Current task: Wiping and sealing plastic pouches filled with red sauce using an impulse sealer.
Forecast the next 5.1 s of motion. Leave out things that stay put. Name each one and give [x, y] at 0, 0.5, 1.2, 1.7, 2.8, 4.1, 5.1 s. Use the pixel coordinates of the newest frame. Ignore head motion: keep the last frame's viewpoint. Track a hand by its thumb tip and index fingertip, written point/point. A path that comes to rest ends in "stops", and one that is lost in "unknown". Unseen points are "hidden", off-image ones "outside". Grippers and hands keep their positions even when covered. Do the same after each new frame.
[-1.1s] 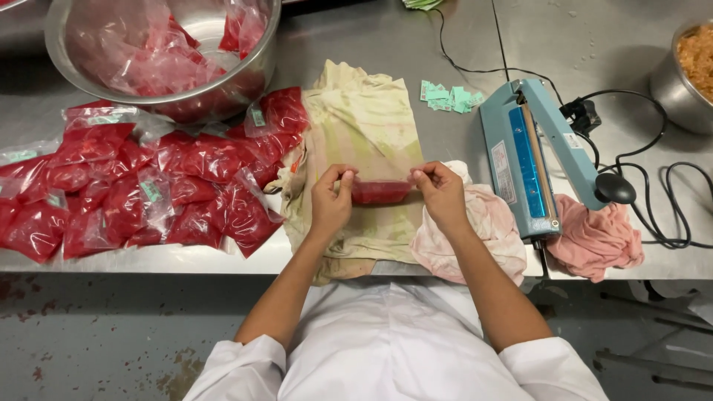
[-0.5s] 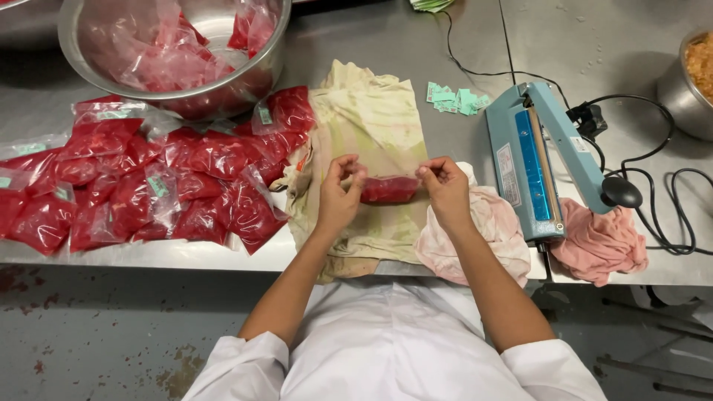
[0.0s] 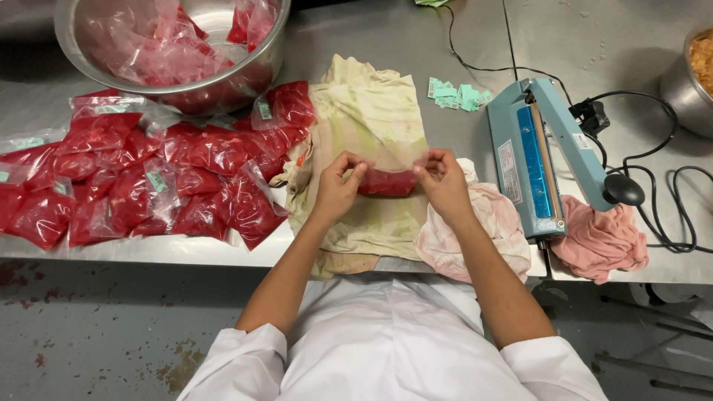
plastic pouch of red sauce: [387, 182] [383, 190] [382, 193] [380, 186] [376, 189] [376, 193] [360, 192]
pink-stained white cloth: [479, 232] [479, 232] [459, 227] [477, 211] [423, 205] [458, 194] [413, 195]
left hand: [367, 164]/[368, 166] [353, 167]/[356, 171] [354, 172]/[357, 172] [351, 168]/[350, 166] [351, 168]/[351, 166] [348, 175]/[348, 174] [354, 174]/[352, 172]
right hand: [418, 165]/[423, 158] [418, 175]/[419, 177] [460, 171]/[473, 157] [446, 247]/[441, 233] [419, 171]/[438, 163] [460, 182]/[465, 165] [381, 206]/[386, 169]

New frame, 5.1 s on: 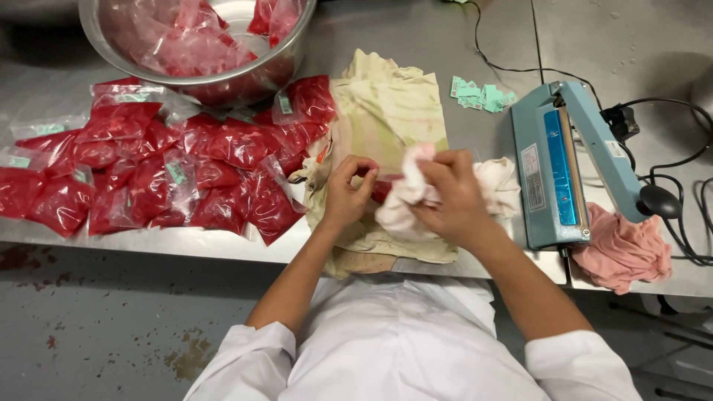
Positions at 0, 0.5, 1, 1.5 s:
plastic pouch of red sauce: [382, 189] [390, 189] [399, 189] [402, 188]
pink-stained white cloth: [440, 195] [429, 197] [447, 204] [480, 193]
left hand: [377, 170]/[376, 169] [384, 185]/[377, 190] [384, 179]/[386, 181] [365, 170]/[368, 172]
right hand: [405, 205]/[412, 168] [387, 196]/[387, 176] [453, 190]/[448, 175] [458, 184]/[478, 153]

